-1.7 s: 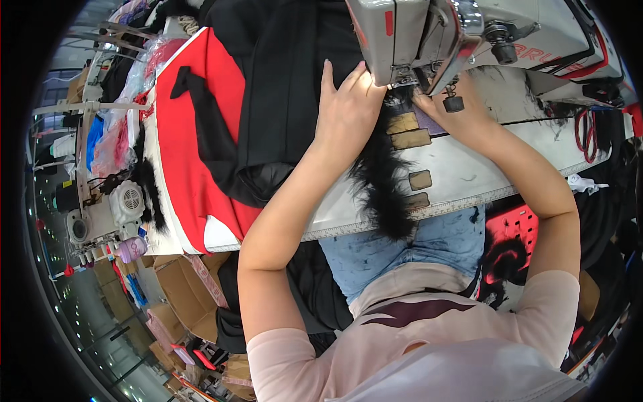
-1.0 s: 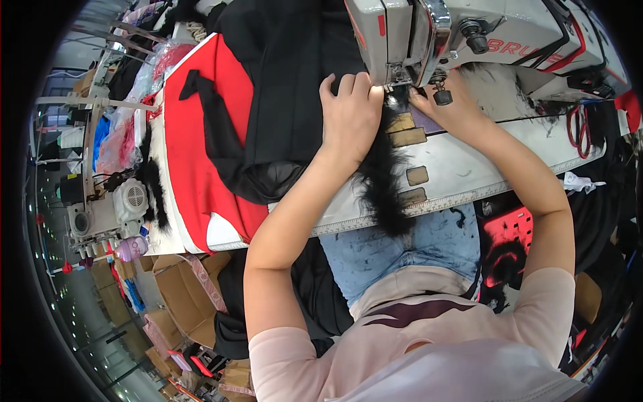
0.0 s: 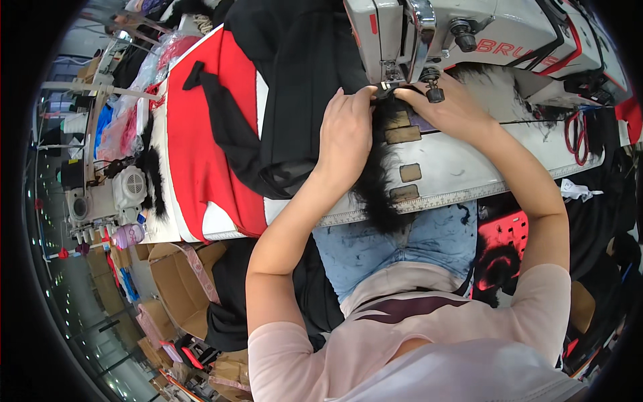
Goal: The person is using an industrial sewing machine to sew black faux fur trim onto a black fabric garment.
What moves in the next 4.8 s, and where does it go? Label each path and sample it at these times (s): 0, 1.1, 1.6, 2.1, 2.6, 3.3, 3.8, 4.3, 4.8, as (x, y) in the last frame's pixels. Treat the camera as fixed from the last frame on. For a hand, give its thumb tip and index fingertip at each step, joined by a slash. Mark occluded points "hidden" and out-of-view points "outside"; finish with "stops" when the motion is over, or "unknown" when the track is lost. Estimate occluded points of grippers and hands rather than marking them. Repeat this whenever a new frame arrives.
black faux fur trim strip: (376, 169) (384, 174) (378, 169) (380, 169) (379, 171) (379, 168) (370, 168) (369, 170) (362, 164)
left hand: (371, 109)/(373, 90) (380, 115)/(381, 101) (374, 101)/(376, 91) (373, 99)/(373, 98) (374, 99)/(375, 95) (373, 94)/(373, 90) (375, 113)/(378, 103) (380, 111)/(375, 100) (378, 109)/(372, 105)
right hand: (414, 103)/(399, 93) (408, 107)/(405, 93) (410, 97)/(417, 90) (409, 92)/(417, 80) (406, 94)/(427, 98) (406, 87)/(415, 81) (403, 111)/(397, 94) (397, 112)/(392, 99) (399, 113)/(388, 97)

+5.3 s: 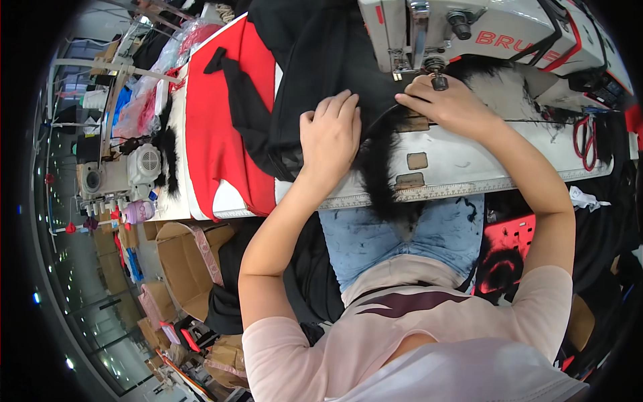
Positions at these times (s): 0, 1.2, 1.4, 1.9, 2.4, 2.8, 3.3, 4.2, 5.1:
black fabric garment: (306, 70) (324, 61) (325, 59) (329, 58) (330, 54) (326, 50) (321, 51) (324, 51) (322, 44)
left hand: (363, 114)/(362, 98) (380, 113)/(383, 107) (385, 107)/(390, 101) (389, 108)/(395, 102) (391, 102)/(394, 95) (386, 92)/(388, 87) (384, 89)/(387, 83) (387, 88)/(389, 86) (380, 77)/(378, 68)
right hand: (424, 109)/(401, 95) (426, 109)/(419, 95) (429, 110)/(425, 97) (437, 112)/(429, 94) (426, 101)/(427, 86) (423, 92)/(422, 79) (415, 86)/(420, 84) (421, 90)/(419, 83) (420, 86)/(423, 81)

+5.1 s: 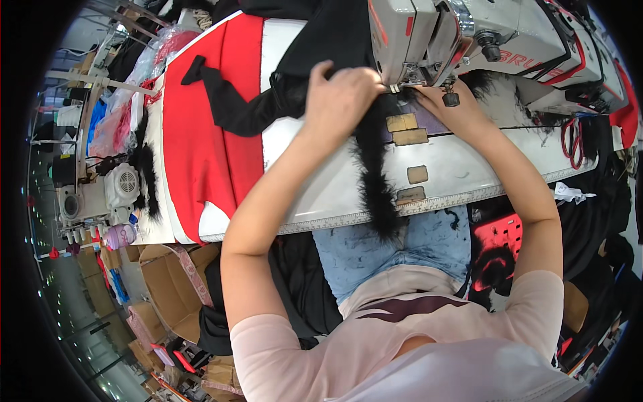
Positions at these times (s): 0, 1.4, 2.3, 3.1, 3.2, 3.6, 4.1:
black fabric garment: (309, 50) (305, 74) (312, 62) (314, 66) (313, 67) (315, 66) (313, 54)
black faux fur trim strip: (373, 161) (374, 172) (374, 170) (375, 173) (374, 175) (376, 174) (375, 170)
left hand: (373, 86)/(370, 75) (392, 108)/(389, 98) (379, 101)/(381, 96) (379, 98)/(382, 94) (379, 97)/(381, 97) (380, 97)/(380, 100) (378, 93)/(378, 90)
right hand: (414, 94)/(416, 89) (425, 107)/(405, 91) (411, 101)/(415, 92) (410, 98)/(418, 94) (410, 95)/(419, 93) (410, 94)/(418, 89) (407, 87)/(419, 85)

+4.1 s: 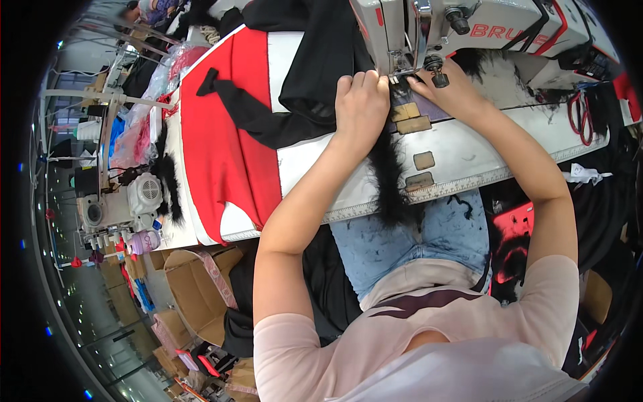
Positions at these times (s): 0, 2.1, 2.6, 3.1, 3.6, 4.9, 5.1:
black fabric garment: (315, 58) (315, 74) (315, 79) (319, 76) (323, 69) (319, 68) (318, 67)
black faux fur trim strip: (386, 163) (396, 152) (399, 149) (395, 153) (388, 153) (390, 162) (392, 160)
left hand: (381, 88)/(381, 85) (372, 106)/(378, 97) (382, 99)/(387, 89) (389, 105)/(387, 98) (380, 105)/(386, 96) (378, 90)/(379, 89) (378, 91)/(378, 92)
right hand: (408, 81)/(420, 77) (423, 105)/(407, 98) (422, 95)/(416, 84) (417, 93)/(416, 83) (420, 99)/(416, 85) (419, 88)/(418, 75) (418, 87)/(419, 75)

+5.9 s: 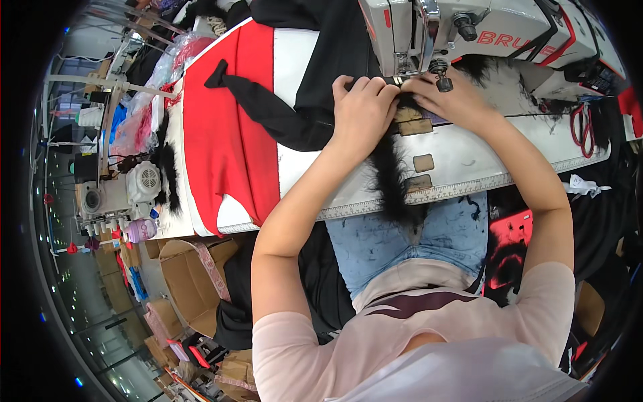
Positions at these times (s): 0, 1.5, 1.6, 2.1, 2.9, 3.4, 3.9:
black fabric garment: (323, 60) (343, 55) (342, 55) (342, 62) stops
black faux fur trim strip: (388, 163) (372, 155) (373, 157) (377, 163) (380, 166) stops
right hand: (417, 100)/(412, 88) (439, 92)/(432, 82) (426, 100)/(425, 87) (425, 95)/(417, 85) (418, 95)/(417, 84) (418, 88)/(428, 85) (420, 90)/(427, 79)

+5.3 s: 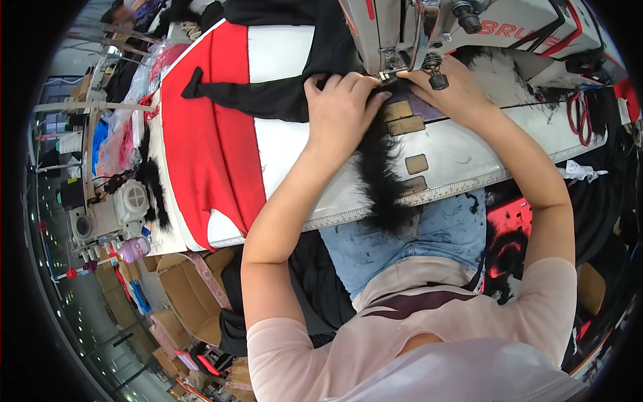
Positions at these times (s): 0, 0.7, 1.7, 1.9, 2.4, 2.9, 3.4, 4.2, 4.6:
black fabric garment: (325, 48) (325, 59) (332, 64) (330, 44) stops
left hand: (376, 95)/(369, 84) (347, 113)/(355, 104) (373, 122)/(375, 116) (358, 93)/(362, 88) (363, 99)/(367, 93) (362, 99)/(367, 95) (363, 100)/(365, 99) (368, 88)/(371, 86) (365, 92)/(369, 85)
right hand: (412, 87)/(397, 73) (421, 83)/(402, 70) (420, 84)/(414, 78) (428, 85)/(426, 77) (429, 98)/(397, 91) (420, 103)/(402, 92) (428, 106)/(408, 87) (409, 84)/(420, 86) (410, 83)/(414, 72)

